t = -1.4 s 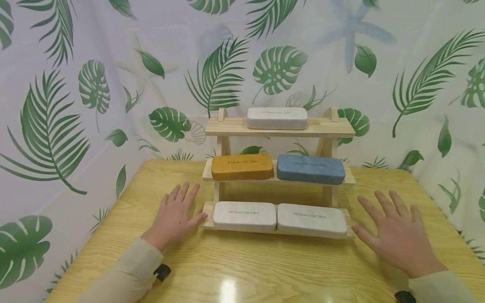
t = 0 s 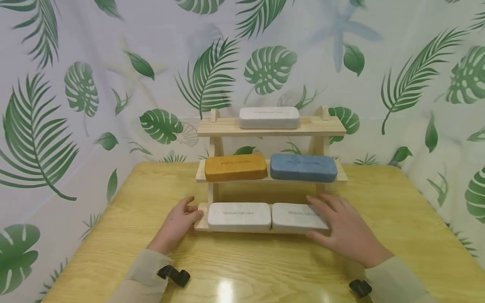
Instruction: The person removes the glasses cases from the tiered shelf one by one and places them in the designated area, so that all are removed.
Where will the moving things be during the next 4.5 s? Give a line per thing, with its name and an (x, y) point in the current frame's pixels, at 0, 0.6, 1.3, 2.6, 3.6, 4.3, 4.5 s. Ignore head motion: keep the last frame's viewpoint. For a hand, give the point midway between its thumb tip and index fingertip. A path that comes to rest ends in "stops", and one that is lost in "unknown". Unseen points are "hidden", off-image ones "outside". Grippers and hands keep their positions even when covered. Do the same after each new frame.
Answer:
white glasses case: (305, 217) (304, 218) (310, 225) (373, 215) (368, 190) (362, 188) (361, 187)
right hand: (307, 209) (299, 211) (304, 217) (366, 208) (359, 184) (355, 183) (354, 184)

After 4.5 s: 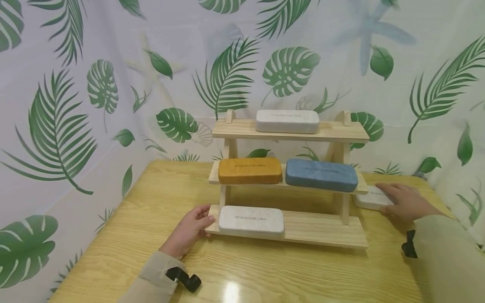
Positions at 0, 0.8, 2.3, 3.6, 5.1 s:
right hand: (374, 193) (375, 192) (359, 183) (261, 217) (255, 220)

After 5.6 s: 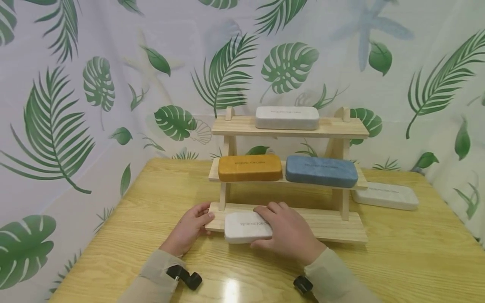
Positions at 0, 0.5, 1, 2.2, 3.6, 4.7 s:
white glasses case: (258, 226) (272, 234) (292, 241) (389, 228) (390, 207) (390, 204)
right hand: (258, 221) (272, 229) (290, 233) (384, 221) (379, 204) (379, 200)

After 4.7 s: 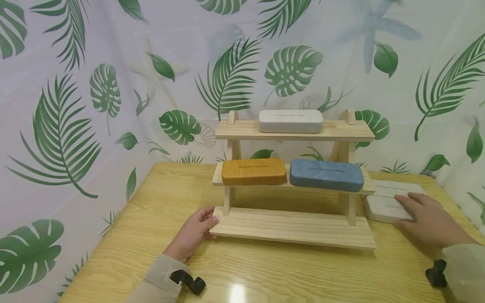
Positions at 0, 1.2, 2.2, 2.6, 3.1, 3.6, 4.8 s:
white glasses case: (399, 209) (418, 216) stops
right hand: (388, 204) (377, 194) (370, 187) (363, 184) (352, 180) (339, 177) (315, 172)

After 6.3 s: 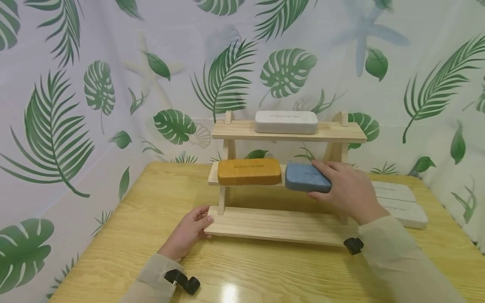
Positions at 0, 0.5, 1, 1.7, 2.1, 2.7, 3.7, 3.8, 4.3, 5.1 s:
blue glasses case: (321, 178) (322, 183) (324, 191) (346, 207) (361, 214) (384, 221) (398, 230) (398, 229) (393, 224) (388, 214)
right hand: (311, 176) (313, 180) (314, 188) (334, 202) (345, 206) (366, 213) (383, 223) (382, 223) (378, 219) (374, 211)

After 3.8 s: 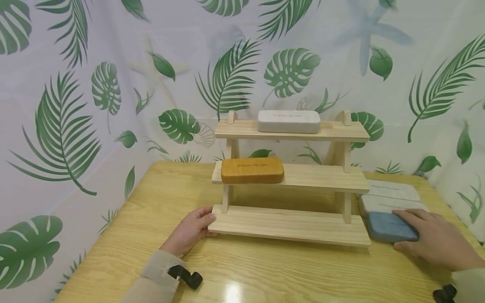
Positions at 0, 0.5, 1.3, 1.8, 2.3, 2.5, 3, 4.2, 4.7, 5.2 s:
blue glasses case: (402, 227) (396, 221) (392, 212) stops
right hand: (387, 222) (383, 219) (378, 210) (375, 207) (375, 194) (373, 190) (353, 185) (294, 177) (272, 172) (257, 169)

